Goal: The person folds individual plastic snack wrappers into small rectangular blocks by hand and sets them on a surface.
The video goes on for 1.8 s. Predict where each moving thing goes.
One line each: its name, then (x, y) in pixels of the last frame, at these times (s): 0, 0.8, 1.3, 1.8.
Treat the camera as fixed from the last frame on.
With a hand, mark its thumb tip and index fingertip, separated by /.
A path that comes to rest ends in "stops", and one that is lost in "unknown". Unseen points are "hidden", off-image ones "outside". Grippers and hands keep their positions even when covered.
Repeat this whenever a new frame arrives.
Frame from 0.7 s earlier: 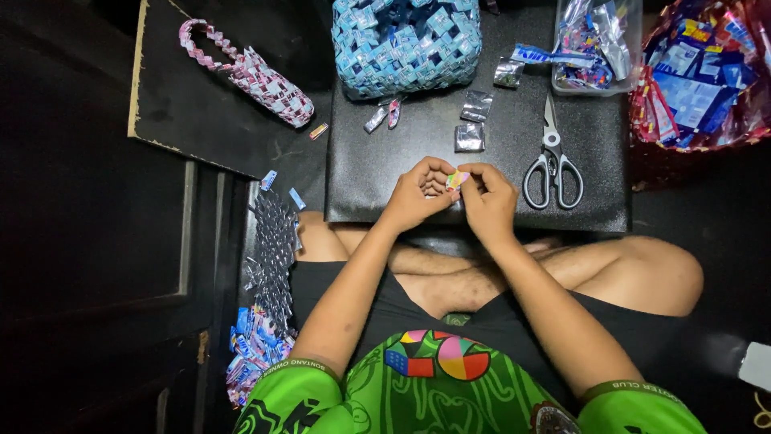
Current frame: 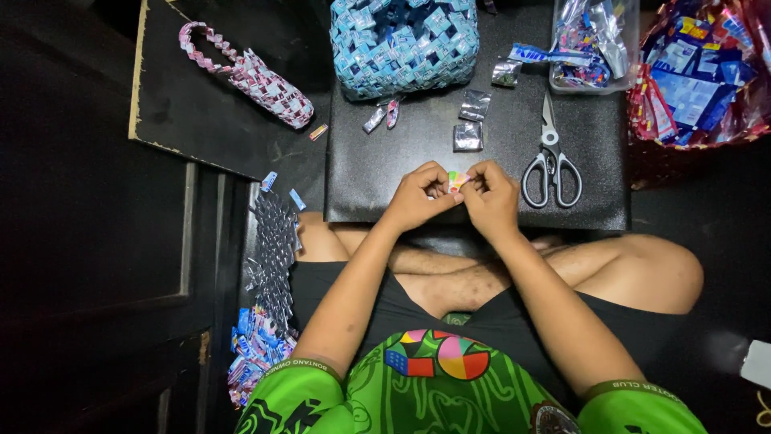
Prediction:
left hand: (458, 198)/(446, 193) (457, 193)/(452, 182) (457, 205)/(455, 176) (457, 201)/(448, 188)
right hand: (469, 183)/(469, 180) (466, 186)/(460, 175) (465, 178)/(478, 186) (464, 178)/(486, 200)

